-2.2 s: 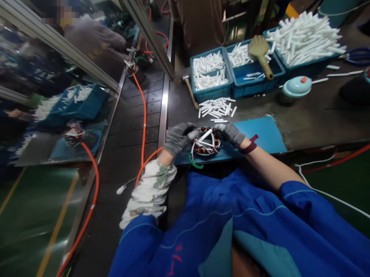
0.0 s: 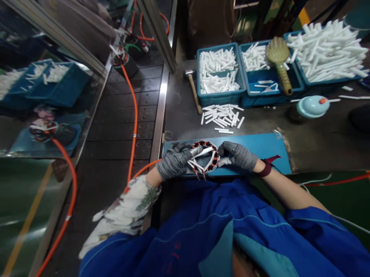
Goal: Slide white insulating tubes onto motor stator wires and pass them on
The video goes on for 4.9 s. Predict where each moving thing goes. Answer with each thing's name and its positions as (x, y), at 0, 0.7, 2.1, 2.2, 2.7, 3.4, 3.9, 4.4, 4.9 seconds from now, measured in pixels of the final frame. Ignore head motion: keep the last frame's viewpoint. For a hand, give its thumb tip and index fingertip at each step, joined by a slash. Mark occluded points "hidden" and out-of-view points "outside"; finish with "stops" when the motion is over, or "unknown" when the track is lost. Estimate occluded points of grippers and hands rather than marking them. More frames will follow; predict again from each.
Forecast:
motor stator with orange cable: (203, 157) (194, 149) (194, 148) (193, 149) (195, 150) (196, 152) (193, 148) stops
white insulating tube: hidden (227, 136) (214, 140) stops
white insulating tube: hidden hidden hidden hidden hidden hidden (227, 129) (225, 152) (215, 168)
left hand: (193, 171)/(198, 148) (193, 160)/(196, 153) (199, 164)/(197, 148) (199, 164)/(196, 149) (201, 160)/(196, 145) stops
right hand: (216, 163)/(219, 154) (230, 137)/(226, 131) (224, 180)/(217, 173) (227, 179)/(219, 178) (222, 179)/(222, 176) (232, 131)/(231, 127) (226, 134)/(225, 128) (224, 152)/(222, 152) (215, 165)/(214, 163)

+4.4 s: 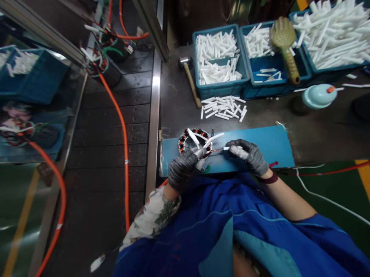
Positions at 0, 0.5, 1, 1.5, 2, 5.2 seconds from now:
motor stator with orange cable: (99, 68) (99, 68) (99, 68) (99, 68) (99, 68) (121, 129)
white insulating tube: (229, 148) (219, 166) (219, 155) (206, 150) (207, 157) hidden
left hand: (202, 158)/(206, 148) (202, 158)/(206, 149) (201, 159)/(205, 148) (202, 158)/(203, 150) (201, 159)/(203, 151) (136, 134)/(115, 123)
right hand: (229, 148)/(225, 148) (219, 163)/(217, 161) (218, 154)/(213, 150) (204, 153)/(200, 153) (206, 148)/(207, 166) (230, 150)/(227, 147)

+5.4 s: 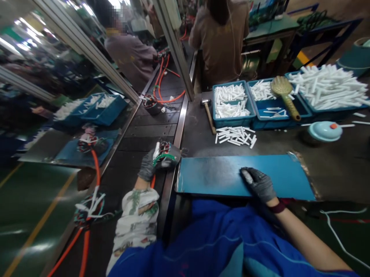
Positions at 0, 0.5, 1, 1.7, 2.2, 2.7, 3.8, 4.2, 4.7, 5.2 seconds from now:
motor stator with orange cable: (164, 154) (207, 170) (206, 175) (206, 171) (210, 171) (210, 172) (202, 167) stops
white insulating tube: hidden hidden hidden hidden hidden hidden (224, 156) (217, 160) (222, 167) (224, 165)
left hand: (171, 161)/(165, 149) (205, 186)/(209, 164) (206, 168)/(206, 164) (207, 172)/(208, 173) (211, 173)/(206, 173) (207, 197)/(209, 162) (202, 188)/(203, 174) (199, 189)/(204, 177) (197, 182)/(206, 178) (201, 186)/(204, 170)
right hand: (243, 174)/(241, 172) (234, 169)/(228, 161) (214, 162)/(209, 161) (211, 170)/(212, 168) (217, 170)/(216, 165) (225, 183)/(227, 172) (222, 157)/(220, 155) (212, 163)/(210, 161) (219, 169)/(220, 166) unknown

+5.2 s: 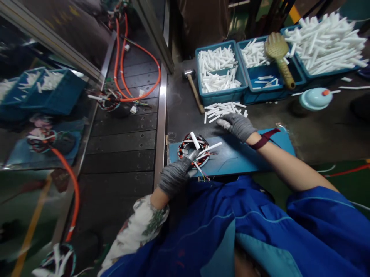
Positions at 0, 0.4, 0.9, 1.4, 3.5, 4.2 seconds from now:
motor stator with orange cable: (194, 151) (192, 150) (193, 150) (195, 151) (55, 234) (55, 234)
motor stator with orange cable: (111, 101) (111, 101) (111, 101) (111, 101) hidden (170, 152)
white insulating tube: hidden (224, 134) (216, 151) (208, 152) hidden hidden

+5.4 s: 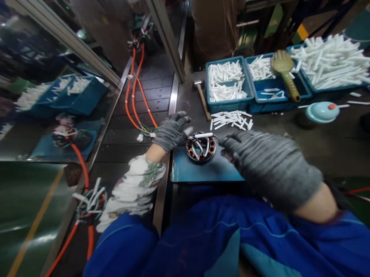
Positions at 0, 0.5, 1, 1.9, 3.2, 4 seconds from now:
left hand: (189, 128)/(189, 120) (179, 135)/(170, 142) (167, 123)/(171, 121) (194, 143)/(195, 146) (195, 160)/(202, 141) (204, 156)/(206, 143)

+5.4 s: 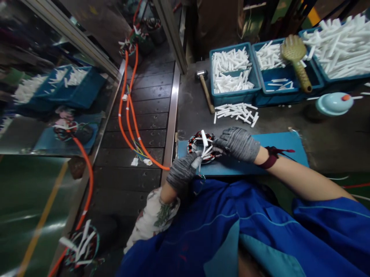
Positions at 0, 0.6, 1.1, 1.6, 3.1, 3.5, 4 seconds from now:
white insulating tube: (217, 148) (224, 145) (228, 144) stops
left hand: (198, 157)/(201, 152) (201, 155)/(205, 152) (209, 155)/(208, 153) (207, 163)/(211, 154) (212, 163)/(216, 157) (214, 161)/(218, 155) (210, 163)/(217, 158)
right hand: (212, 148)/(214, 145) (221, 148)/(222, 148) (220, 124)/(219, 128) unknown

